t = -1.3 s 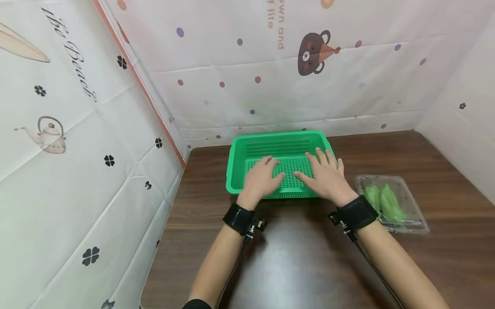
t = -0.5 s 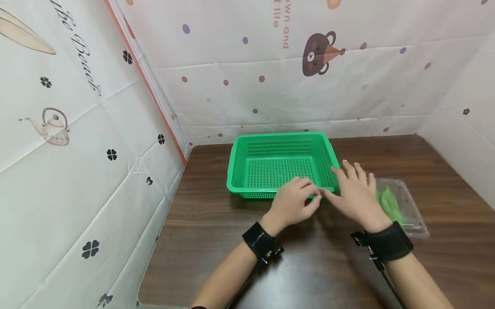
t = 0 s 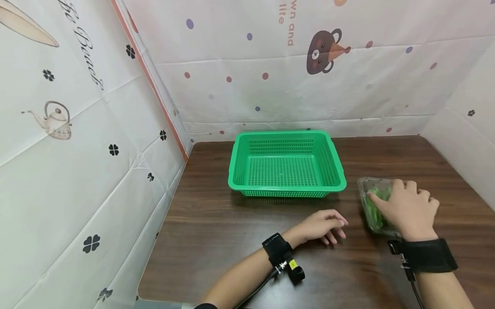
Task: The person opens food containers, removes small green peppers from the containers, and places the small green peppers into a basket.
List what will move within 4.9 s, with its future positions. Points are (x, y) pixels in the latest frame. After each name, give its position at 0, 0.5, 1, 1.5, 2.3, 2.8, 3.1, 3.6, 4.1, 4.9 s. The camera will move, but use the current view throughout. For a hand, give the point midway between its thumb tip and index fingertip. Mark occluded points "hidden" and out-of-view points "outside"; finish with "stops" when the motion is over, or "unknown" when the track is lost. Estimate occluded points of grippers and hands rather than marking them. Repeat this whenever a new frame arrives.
left hand: (350, 227) (373, 225) (376, 226) (378, 228) (378, 228) (380, 229) (382, 229) (380, 227) (379, 221) (377, 220)
right hand: (386, 191) (387, 200) (385, 199) (382, 200) (381, 206) (381, 206) (380, 205) (381, 206) (383, 207) (383, 211)

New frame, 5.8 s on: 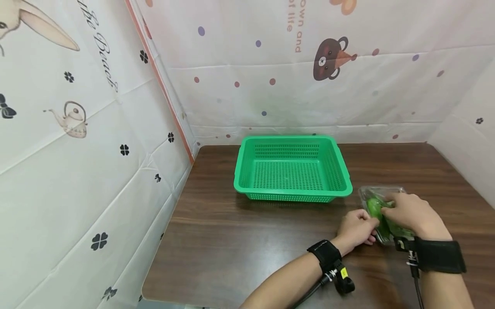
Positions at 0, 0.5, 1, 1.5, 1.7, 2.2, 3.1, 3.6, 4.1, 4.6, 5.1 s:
right hand: (388, 205) (390, 205) (392, 204) (394, 202) (396, 203) (399, 204) (411, 197) (415, 195) (420, 196) (423, 196) (435, 195)

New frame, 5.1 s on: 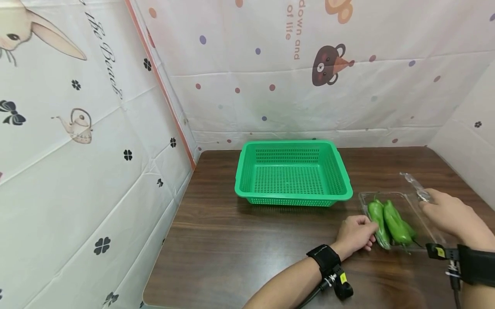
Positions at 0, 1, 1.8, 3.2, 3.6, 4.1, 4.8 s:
right hand: (434, 197) (440, 196) (443, 196) (450, 196) (451, 196) (453, 198) (457, 201)

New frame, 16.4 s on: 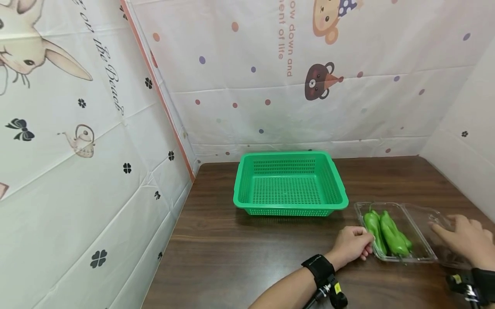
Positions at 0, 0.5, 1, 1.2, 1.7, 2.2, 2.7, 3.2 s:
left hand: (378, 246) (378, 245) (378, 245) (378, 245) (379, 245) (375, 244) (373, 258) (286, 193)
right hand: (445, 220) (389, 218) (381, 225) (380, 223) (377, 223) stops

